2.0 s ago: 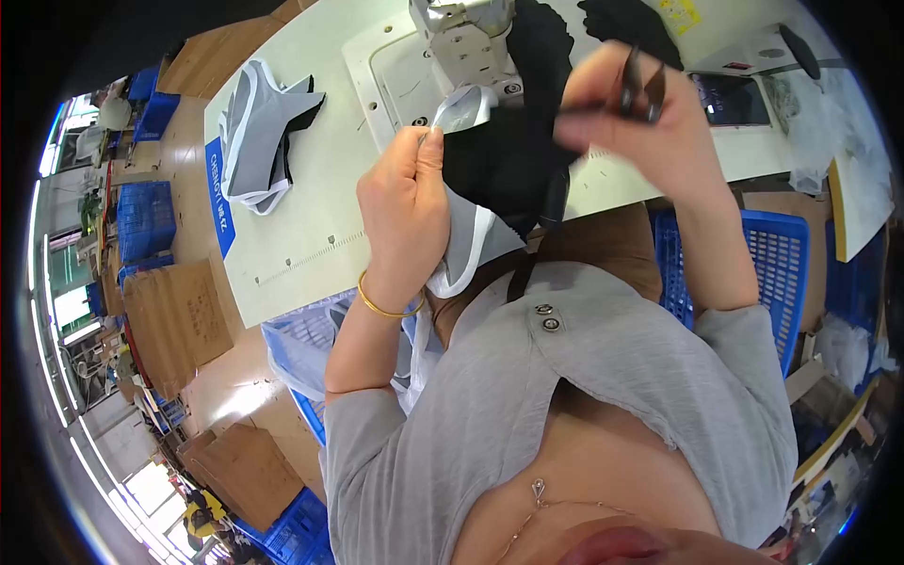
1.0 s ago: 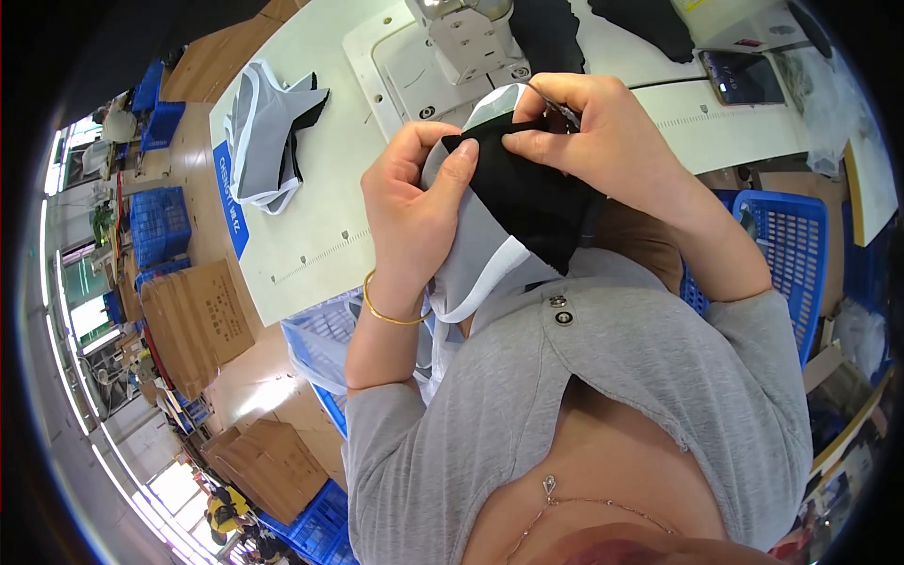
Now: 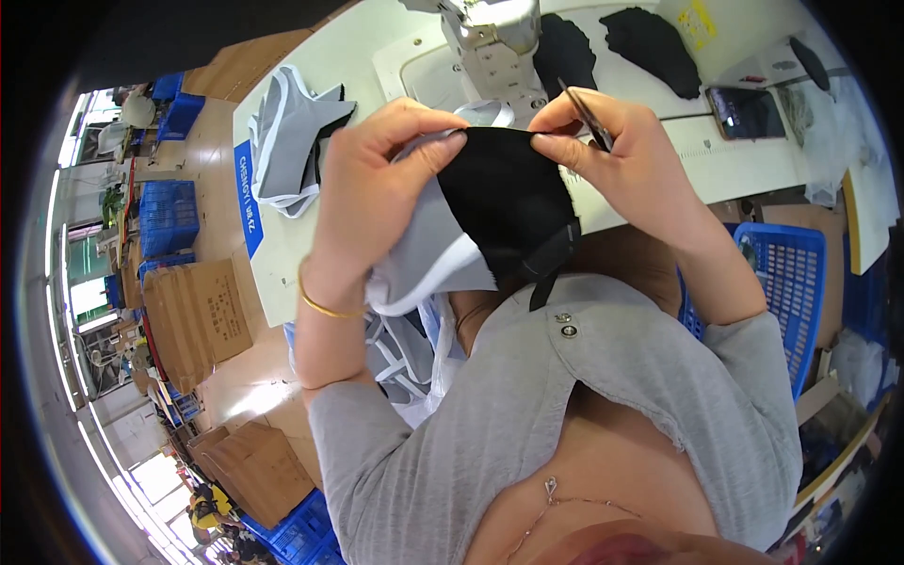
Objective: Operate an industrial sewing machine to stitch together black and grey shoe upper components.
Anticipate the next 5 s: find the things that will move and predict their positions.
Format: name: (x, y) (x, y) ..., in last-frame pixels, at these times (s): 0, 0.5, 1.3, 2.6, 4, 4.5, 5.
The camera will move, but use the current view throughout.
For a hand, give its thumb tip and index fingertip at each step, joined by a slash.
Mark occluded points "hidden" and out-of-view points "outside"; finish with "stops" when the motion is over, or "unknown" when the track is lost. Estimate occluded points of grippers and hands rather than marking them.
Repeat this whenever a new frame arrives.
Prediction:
thread snips: (588, 117) (563, 60) (532, 64) (543, 85) (492, 125) (435, 119) (487, 137)
grey and black shoe upper: (473, 209) (407, 106) (395, 90) (390, 51) (394, 66) (334, 211) (473, 235)
left hand: (454, 144)/(454, 135) (381, 61)/(423, 32) outside (452, 105)/(471, 69) (384, 4)/outside (315, 161)/(299, 165) (442, 175)/(435, 124)
right hand: (541, 142)/(539, 127) (504, 72)/(505, 81) (475, 73)/(480, 78) (496, 108)/(462, 82) (458, 129)/(432, 102) (399, 136)/(382, 115) (461, 175)/(470, 164)

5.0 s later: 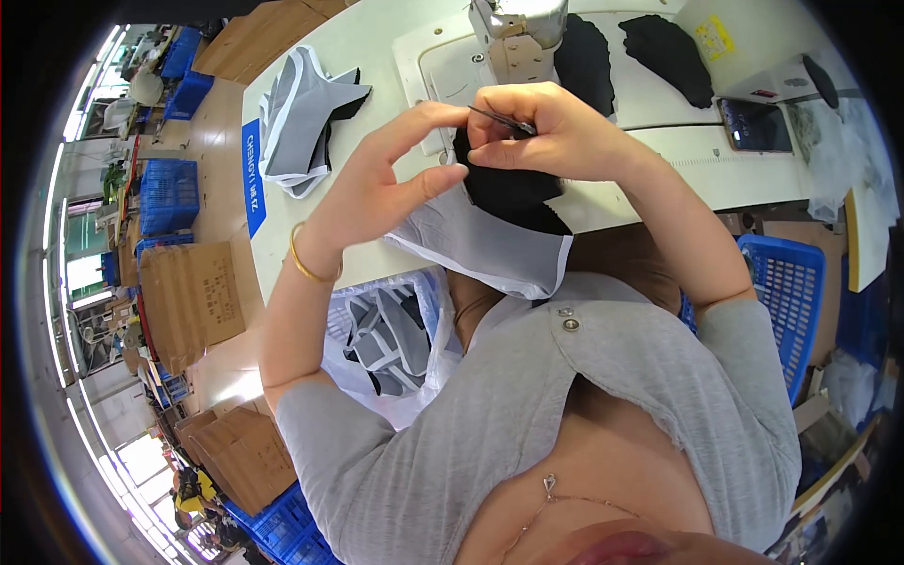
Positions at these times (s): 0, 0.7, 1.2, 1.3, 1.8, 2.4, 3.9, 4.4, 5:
thread snips: (508, 123) (546, 128) (556, 246) (554, 250) (535, 212) (581, 166) (590, 41) (607, 50) (625, 55)
grey and black shoe upper: (487, 219) (501, 240) (497, 201) (496, 202) (493, 217) (501, 175) (504, 108) (525, 117) (511, 103)
left hand: (462, 157)/(458, 106) (466, 168)/(472, 153) (459, 171)/(458, 198) (457, 196)/(451, 208) (445, 215)/(436, 203) (467, 111)/(469, 100) (459, 69)/(459, 30) (509, 103)/(513, 57) (502, 82)/(504, 44)
right hand: (480, 158)/(489, 148) (501, 180)/(488, 166) (524, 220)/(492, 211) (524, 220)/(490, 208) (508, 223)/(493, 202) (529, 163)/(533, 152) (527, 51)/(527, 61) (542, 56)/(532, 62) (556, 58)/(548, 64)

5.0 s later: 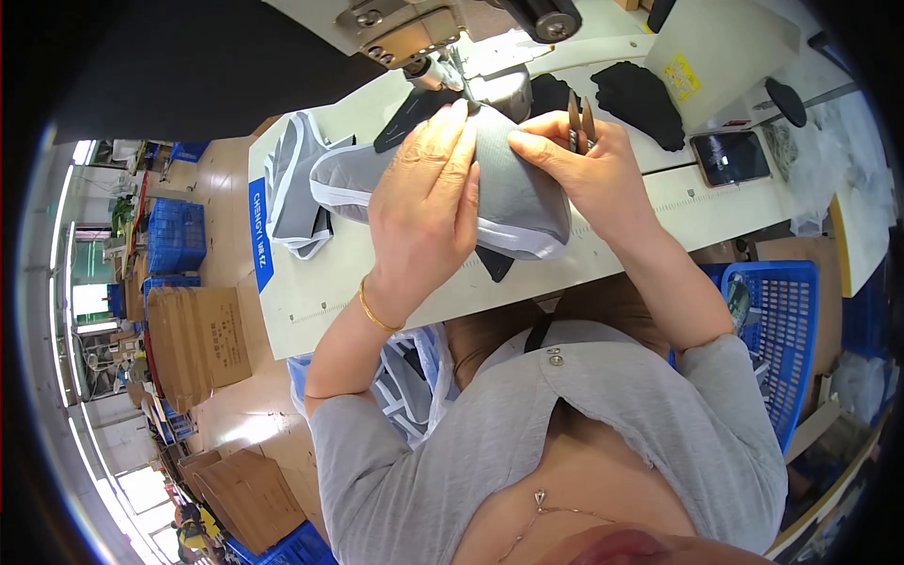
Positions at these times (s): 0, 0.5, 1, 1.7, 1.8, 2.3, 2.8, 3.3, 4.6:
thread snips: (581, 124) (566, 106) (561, 115) (488, 242) (491, 238) (533, 268) (533, 235) (558, 247) (528, 245)
grey and black shoe upper: (480, 184) (481, 170) (447, 165) (403, 283) (406, 294) (444, 298) (470, 275) (478, 281) (477, 284)
small black fabric piece: (494, 263) (494, 263) (494, 263) (500, 251) (500, 250) (502, 245) hidden hidden hidden
left hand: (471, 165)/(470, 129) (453, 143)/(458, 113) (419, 178)/(400, 159) (370, 250)/(381, 243) (392, 268)/(386, 251) (440, 304)/(437, 289) (472, 248)/(466, 250) (475, 260)/(482, 250) (478, 249)/(466, 244)
right hand: (517, 138)/(512, 142) (506, 121)/(500, 129) (510, 135)/(501, 143) (477, 299)/(472, 275) (479, 282)/(479, 267) (530, 264)/(511, 239) (498, 253)/(512, 255) (534, 258)/(509, 248) (531, 240)/(527, 230)

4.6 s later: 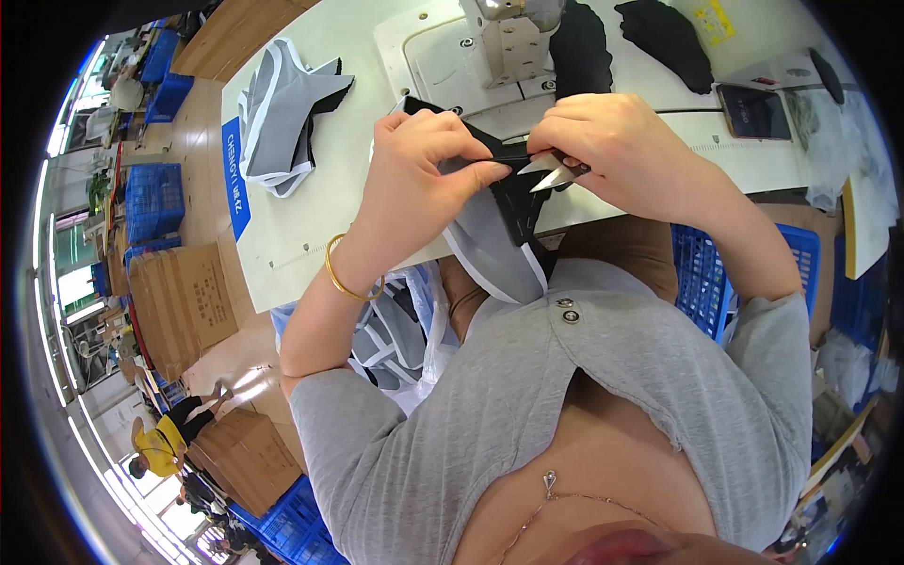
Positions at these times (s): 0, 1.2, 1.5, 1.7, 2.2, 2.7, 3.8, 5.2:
thread snips: (554, 169) (580, 22) (581, 28) (563, 32) (573, 32) (561, 19) (547, 46) (541, 45)
grey and black shoe upper: (492, 212) (388, 73) (393, 71) (379, 59) (354, 21) (359, 1) outside outside
left hand: (493, 171)/(478, 165) outside outside outside (497, 78)/(499, 25) (474, 46)/(486, 11) (463, 28)/(488, 6) (453, 40)/outside
right hand: (558, 164)/(554, 152) (523, 23)/(523, 45) (524, 24)/(520, 43) (514, 29)/(510, 46) (512, 36)/(498, 44) (509, 20)/(491, 32) (514, 60)/(479, 29) (498, 58)/(460, 11)

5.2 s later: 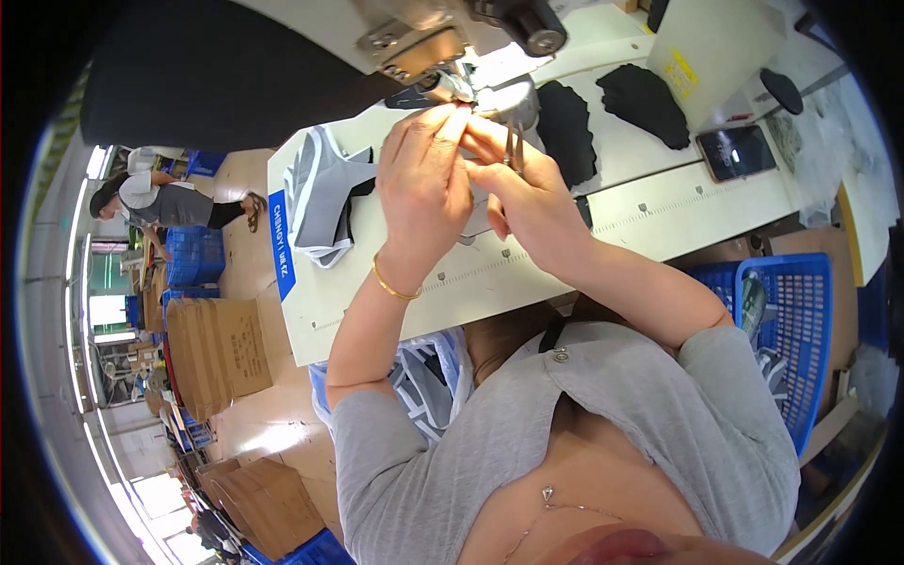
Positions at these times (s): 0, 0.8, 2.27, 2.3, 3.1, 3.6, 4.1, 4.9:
thread snips: (514, 150) (541, 223) (546, 230) (542, 230) (516, 190) (473, 207) (502, 236) (640, 183)
grey and black shoe upper: (417, 97) (363, 176) (509, 294) (510, 294) (490, 254) (497, 274) (488, 273) (362, 422)
left hand: (451, 151)/(459, 113) (319, 183)/(302, 172) (459, 211)/(478, 240) (459, 210)/(478, 239) (442, 227)/(434, 220) (455, 224)/(450, 202) (431, 223)/(425, 206) (324, 398)/(330, 393)
right hand: (481, 168)/(452, 127) (555, 212)/(535, 208) (514, 258)/(527, 236) (511, 251)/(525, 230) (500, 204)/(508, 178) (474, 226)/(482, 197) (498, 255)/(503, 233) (617, 193)/(621, 205)

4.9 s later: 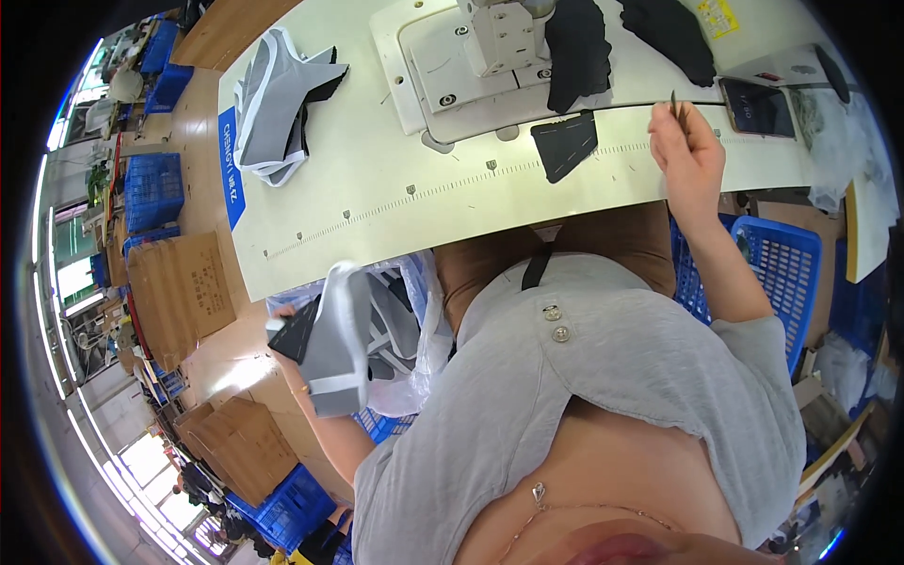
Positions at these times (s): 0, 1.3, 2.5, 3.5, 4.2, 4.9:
thread snips: (677, 114) (633, 33) (542, 195) (653, 43) (686, 104) (558, 148)
grey and black shoe upper: (282, 103) (282, 103) (466, 218) (497, 209) (514, 201) (548, 204)
small black fabric piece: (565, 145) (606, 76) hidden hidden hidden hidden
small black fabric piece: hidden hidden hidden (672, 36) (629, 94) (529, 187)
left hand: (288, 313)/(295, 307) (523, 100)/(518, 102) (416, 202)/(432, 187) (479, 147)/(468, 160) (451, 138)/(456, 146) (493, 143)/(509, 142)
right hand: (649, 117)/(650, 131) (602, 43)/(602, 35) (522, 219)/(508, 195) (674, 47)/(670, 39) (656, 94)/(660, 81) (537, 167)/(547, 169)

